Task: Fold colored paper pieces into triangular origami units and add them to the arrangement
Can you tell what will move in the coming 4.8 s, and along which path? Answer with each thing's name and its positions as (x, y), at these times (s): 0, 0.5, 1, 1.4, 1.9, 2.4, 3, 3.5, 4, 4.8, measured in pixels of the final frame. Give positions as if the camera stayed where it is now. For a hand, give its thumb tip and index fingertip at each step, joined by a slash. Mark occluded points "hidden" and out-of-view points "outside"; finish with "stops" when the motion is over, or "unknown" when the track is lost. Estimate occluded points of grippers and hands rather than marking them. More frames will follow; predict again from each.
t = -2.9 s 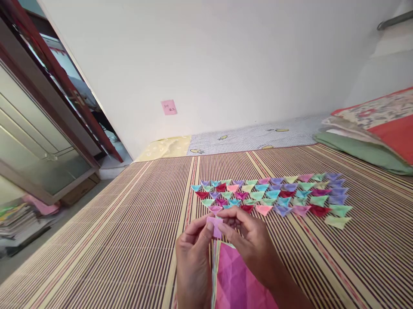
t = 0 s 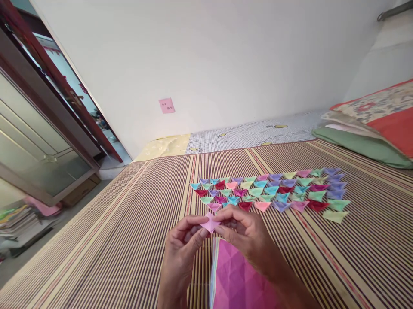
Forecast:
small folded pink-lilac origami paper: (210, 225) (212, 224) (213, 219) (212, 220) (216, 218) (215, 218) (216, 219) (223, 224) (229, 230) (220, 219)
left hand: (209, 229)/(207, 221) (211, 226)/(210, 221) (212, 220)/(210, 218) (209, 217)/(209, 218) (214, 217)/(209, 217) (213, 217)/(212, 221) (218, 215)/(218, 221) (222, 217)/(224, 227) (230, 225)/(228, 230) (222, 218)/(221, 215)
right hand: (214, 225)/(211, 224) (213, 226)/(212, 224) (216, 220)/(214, 225) (215, 216)/(216, 227) (217, 215)/(221, 224) (218, 214)/(219, 216) (218, 215)/(221, 230) (225, 216)/(231, 233) (228, 222)/(236, 235) (229, 218)/(221, 224)

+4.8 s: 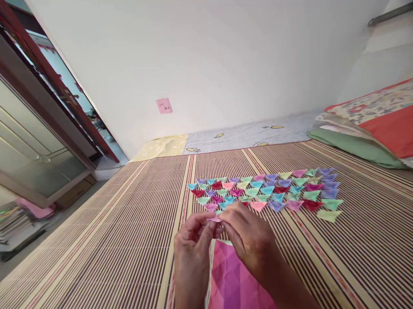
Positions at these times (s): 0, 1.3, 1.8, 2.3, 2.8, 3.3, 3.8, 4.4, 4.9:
small folded pink-lilac origami paper: (215, 220) (212, 215) (213, 215) (212, 214) (211, 217) (212, 222) (217, 225) (244, 287) hidden
left hand: (217, 219)/(216, 216) (210, 221)/(209, 220) (213, 218)/(208, 219) (210, 217)/(205, 213) (211, 218)/(207, 216) (218, 220)/(209, 210) (220, 220)/(226, 228) (241, 284)/(248, 290) unknown
right hand: (224, 219)/(215, 225) (220, 217)/(220, 228) (220, 215)/(221, 225) (219, 215)/(218, 219) (220, 216)/(213, 220) (217, 219)/(213, 227) (221, 217)/(222, 229) (253, 284)/(254, 303) unknown

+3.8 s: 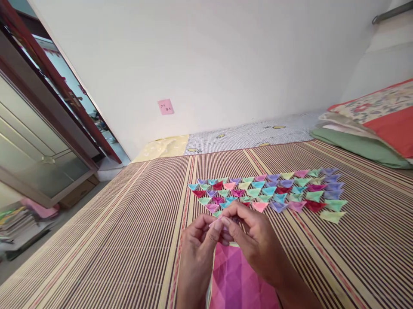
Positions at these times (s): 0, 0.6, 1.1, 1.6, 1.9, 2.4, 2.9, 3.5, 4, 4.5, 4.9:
small folded pink-lilac origami paper: (217, 224) (244, 286) hidden hidden hidden hidden hidden hidden hidden hidden hidden
left hand: (221, 220)/(227, 227) (242, 282)/(248, 289) unknown
right hand: (222, 216)/(222, 229) (254, 283)/(255, 302) unknown

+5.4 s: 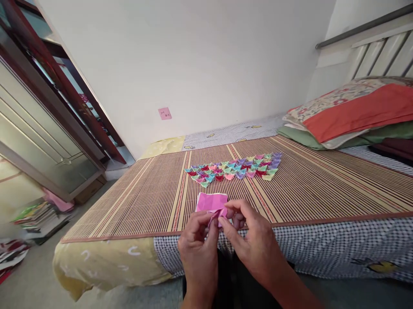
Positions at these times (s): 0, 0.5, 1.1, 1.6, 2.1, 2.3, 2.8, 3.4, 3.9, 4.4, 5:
small folded pink-lilac origami paper: (219, 215) (221, 216) (228, 224) (222, 222) (221, 228) (221, 228) (224, 227) (222, 222) (221, 222) (218, 224) (213, 225)
left hand: (217, 219)/(218, 216) (224, 222)/(222, 210) (222, 223)/(234, 224) (221, 220)/(223, 224) (222, 223)/(226, 236) (220, 223)/(226, 236) (221, 224)/(224, 232) (216, 222)/(224, 228) (217, 223)/(225, 226) (215, 223)/(223, 224) (212, 222)/(222, 222)
right hand: (223, 216)/(223, 210) (231, 212)/(227, 218) (226, 212)/(229, 219) (227, 218)/(227, 228) (227, 221)/(224, 231) (227, 220)/(224, 229) (232, 217)/(230, 228) (230, 221)/(226, 224) (229, 215)/(226, 222) (228, 217)/(220, 223) (222, 215)/(218, 223)

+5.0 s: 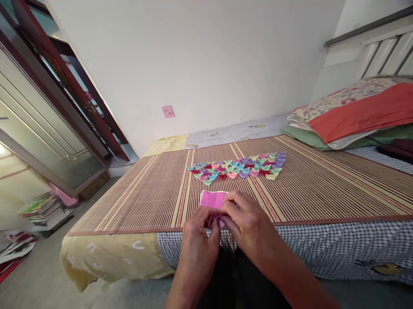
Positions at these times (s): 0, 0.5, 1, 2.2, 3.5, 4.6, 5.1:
small folded pink-lilac origami paper: (217, 221) (216, 220) (219, 225) (220, 230) (219, 228) (220, 234) (222, 234)
left hand: (217, 218)/(227, 218) (220, 217)/(227, 213) (219, 218)/(228, 216) (224, 222)/(230, 226) (214, 205)/(222, 207) (214, 214)/(229, 205) (216, 215)/(225, 216)
right hand: (226, 211)/(223, 219) (223, 216)/(222, 220) (225, 215)/(226, 227) (223, 225)/(231, 227) (221, 226)/(225, 232) (225, 231)/(221, 237) (229, 230)/(224, 231)

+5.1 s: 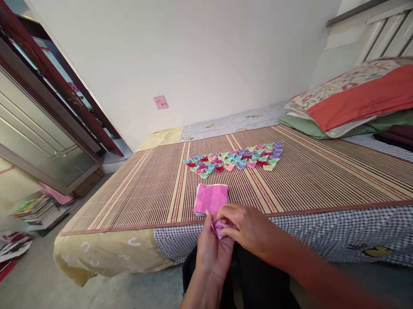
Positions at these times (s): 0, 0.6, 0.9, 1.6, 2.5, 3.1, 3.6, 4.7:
small folded pink-lilac origami paper: (219, 228) (217, 228) (215, 227) (215, 226) (220, 222) (229, 222) (262, 187) (241, 174)
left hand: (212, 210)/(221, 210) (209, 207)/(219, 209) (208, 207)/(218, 207) (207, 206)/(218, 209) (213, 212)/(218, 207) (223, 216)/(225, 206) (195, 183)/(195, 180) (174, 180)/(175, 176)
right hand: (225, 224)/(220, 226) (222, 220)/(223, 232) (218, 220)/(220, 232) (217, 218)/(218, 227) (234, 211)/(235, 216) (237, 213)/(234, 219) (266, 181)/(269, 187) (241, 168)/(243, 165)

